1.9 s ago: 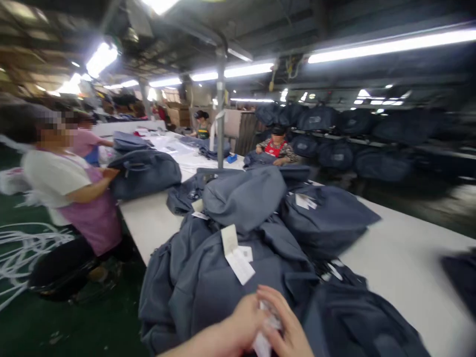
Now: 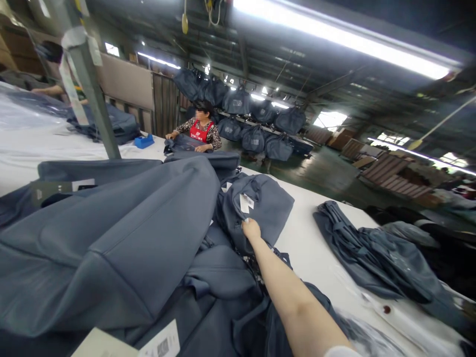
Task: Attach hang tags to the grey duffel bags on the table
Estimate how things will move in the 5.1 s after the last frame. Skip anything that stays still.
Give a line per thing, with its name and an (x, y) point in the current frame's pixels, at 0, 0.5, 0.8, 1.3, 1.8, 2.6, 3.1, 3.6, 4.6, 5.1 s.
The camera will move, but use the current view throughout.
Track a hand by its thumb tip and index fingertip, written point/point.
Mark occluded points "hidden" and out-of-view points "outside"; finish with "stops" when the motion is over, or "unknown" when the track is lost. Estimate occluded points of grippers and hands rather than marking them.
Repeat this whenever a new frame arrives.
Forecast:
grey duffel bag: (260, 206) (281, 219) (280, 284) (267, 337) outside (113, 161) (118, 186) (125, 218) stops
grey duffel bag: (305, 322) (305, 322) (305, 322) (305, 322) (305, 322) (305, 322) (305, 322) outside outside outside
crumpled white cloth: (247, 220) (313, 236) (318, 295) outside outside outside outside outside outside outside
crumpled white cloth: hidden hidden hidden (277, 288) hidden hidden hidden outside outside outside
right hand: (243, 222)/(243, 224) (302, 227)/(299, 227) (304, 275)/(296, 273) outside outside outside outside outside outside outside

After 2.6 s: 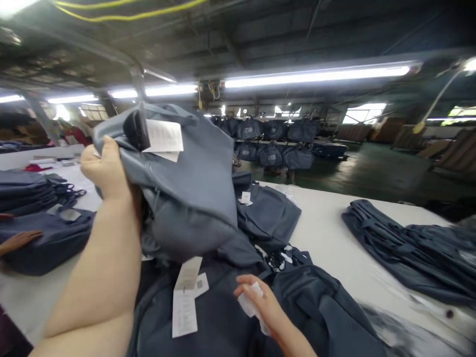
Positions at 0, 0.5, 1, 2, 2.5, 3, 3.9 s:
grey duffel bag: (178, 183) (170, 183) stops
grey duffel bag: (320, 312) (320, 312) (307, 345) (321, 349) (314, 348) (320, 346) (307, 332)
crumpled white cloth: (253, 302) outside outside outside outside outside outside
crumpled white cloth: hidden hidden (220, 321) outside (244, 347) (299, 319) (256, 283)
right hand: (244, 285)/(239, 281) outside outside outside outside outside outside

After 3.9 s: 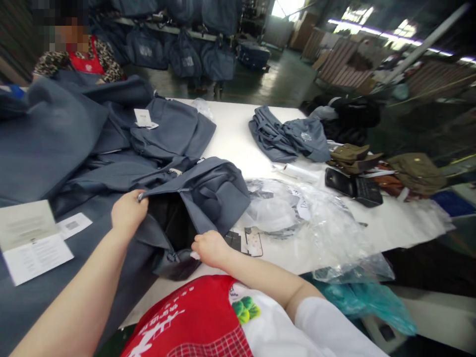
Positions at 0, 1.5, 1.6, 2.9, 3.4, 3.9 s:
grey duffel bag: (197, 208) (182, 218) (187, 216) (198, 212) (198, 212) (200, 187)
crumpled white cloth: (141, 196) (138, 228) (140, 228) hidden hidden (177, 223)
left hand: (148, 196)/(149, 194) (142, 226)/(143, 223) (147, 225)/(143, 221) unknown
right hand: (198, 252)/(200, 253) (171, 211)/(167, 211) (204, 194)/(202, 197) (247, 231)/(242, 222) (204, 151)/(205, 153) unknown

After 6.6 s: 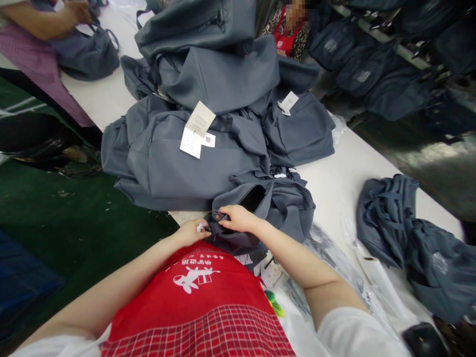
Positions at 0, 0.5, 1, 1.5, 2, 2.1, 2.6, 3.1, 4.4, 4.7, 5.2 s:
grey duffel bag: (266, 216) (266, 216) (266, 216) (266, 216) (266, 216) (266, 216) (266, 216) (274, 214) (288, 218) (290, 219) (285, 221)
grey shoulder strap: (213, 222) (216, 226) (211, 229) (209, 228) (210, 231) (211, 230) (229, 230) hidden hidden hidden hidden
crumpled white cloth: (201, 227) (202, 218) (202, 215) (198, 231) (202, 233) (202, 232) (213, 212) (209, 209) hidden hidden hidden
left hand: (209, 236)/(207, 231) (214, 222)/(213, 226) (211, 216)/(211, 221) (213, 235)/(208, 237) (209, 235)/(207, 239) (210, 234)/(207, 239) (224, 213)/(218, 212) (220, 203)/(214, 210) (278, 227)/(264, 226) (293, 208)/(281, 214) (268, 218)/(254, 225)
right hand: (221, 224)/(218, 220) (210, 239)/(207, 214) (213, 227)/(215, 225) (213, 226)/(212, 225) (212, 232)/(216, 233) (217, 232)/(219, 233) (235, 239)/(226, 234) (228, 230)/(231, 220) (253, 229)/(248, 230) (269, 230)/(267, 231) (299, 194)/(298, 207)

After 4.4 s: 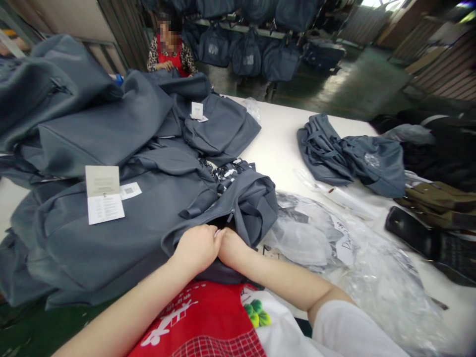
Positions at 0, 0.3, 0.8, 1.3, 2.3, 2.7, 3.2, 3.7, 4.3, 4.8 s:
grey duffel bag: (227, 218) (227, 219) (225, 223) (213, 223) (218, 217) stops
black and white hang tag set: hidden hidden hidden hidden (252, 281) (252, 285) (264, 266) (251, 263) (252, 252) (248, 258)
crumpled white cloth: hidden hidden hidden (132, 270) (189, 239) (188, 244) (201, 246) (221, 249) (202, 252) (205, 252)
left hand: (222, 233)/(215, 239) (230, 206)/(226, 216) (207, 232)/(201, 247) (146, 258)/(146, 260) (195, 241)/(196, 234) (196, 243)/(196, 236) (245, 271)/(250, 246) (238, 255)/(241, 259) (215, 233)/(228, 227) (216, 231)/(227, 237)
right hand: (214, 246)/(213, 248) (219, 240)/(222, 241) (231, 189)/(236, 201) (213, 174)/(213, 179) (254, 282)/(256, 285) (251, 280)/(254, 278) (270, 273)/(267, 266) (253, 253)/(258, 250) (257, 237)/(257, 235) (255, 239)/(254, 237)

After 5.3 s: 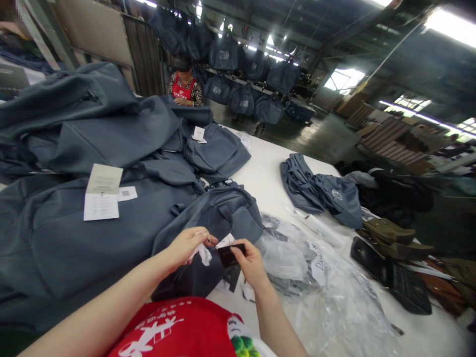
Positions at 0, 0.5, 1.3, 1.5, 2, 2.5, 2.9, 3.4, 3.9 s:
black and white hang tag set: (230, 251) (212, 257) (193, 264) (192, 270) (190, 279) (179, 280) (186, 280) (179, 232) (192, 220)
crumpled white cloth: (202, 254) (189, 243) (188, 252) (190, 259) (185, 261) (171, 256) (188, 259) (177, 220) (190, 213)
left hand: (212, 234)/(215, 242) (197, 235)/(195, 208) (190, 254)/(196, 219) (186, 259)/(205, 229) (197, 268)/(203, 238) (189, 257)/(187, 253) (199, 253)/(192, 266) (199, 206)/(191, 215) (213, 203)/(203, 210)
right hand: (231, 247)/(231, 247) (212, 251)/(214, 250) (193, 257)/(196, 257) (193, 267)/(203, 265) (212, 239)/(214, 246) (219, 227)/(215, 221) (206, 227)/(199, 223) (214, 224)/(214, 222) (212, 222)/(212, 218)

